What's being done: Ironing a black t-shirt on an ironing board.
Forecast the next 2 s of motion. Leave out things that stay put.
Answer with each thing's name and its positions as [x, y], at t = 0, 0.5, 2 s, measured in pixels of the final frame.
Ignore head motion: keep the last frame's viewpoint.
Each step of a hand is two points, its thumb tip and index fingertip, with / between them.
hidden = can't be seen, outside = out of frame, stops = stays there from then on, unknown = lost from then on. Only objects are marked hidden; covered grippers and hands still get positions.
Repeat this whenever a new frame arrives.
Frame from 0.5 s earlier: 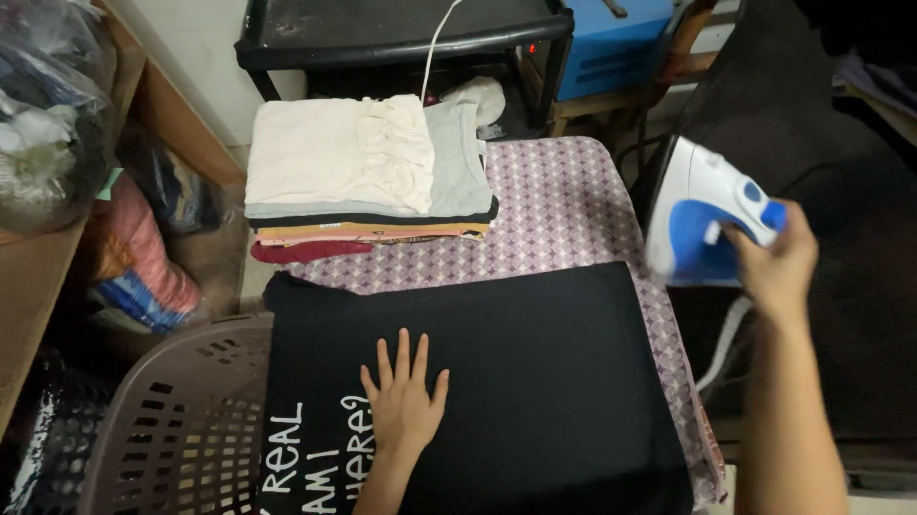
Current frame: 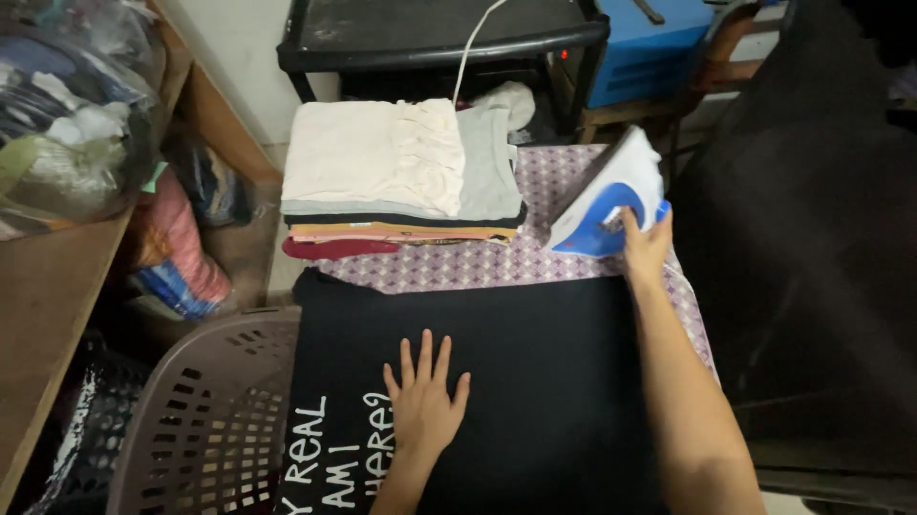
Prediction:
left hand: [467, 375]/[446, 338] [477, 500]/[459, 446] [262, 324]/[268, 334]
right hand: [626, 204]/[644, 194] [598, 299]/[630, 276] [661, 287]/[661, 273]

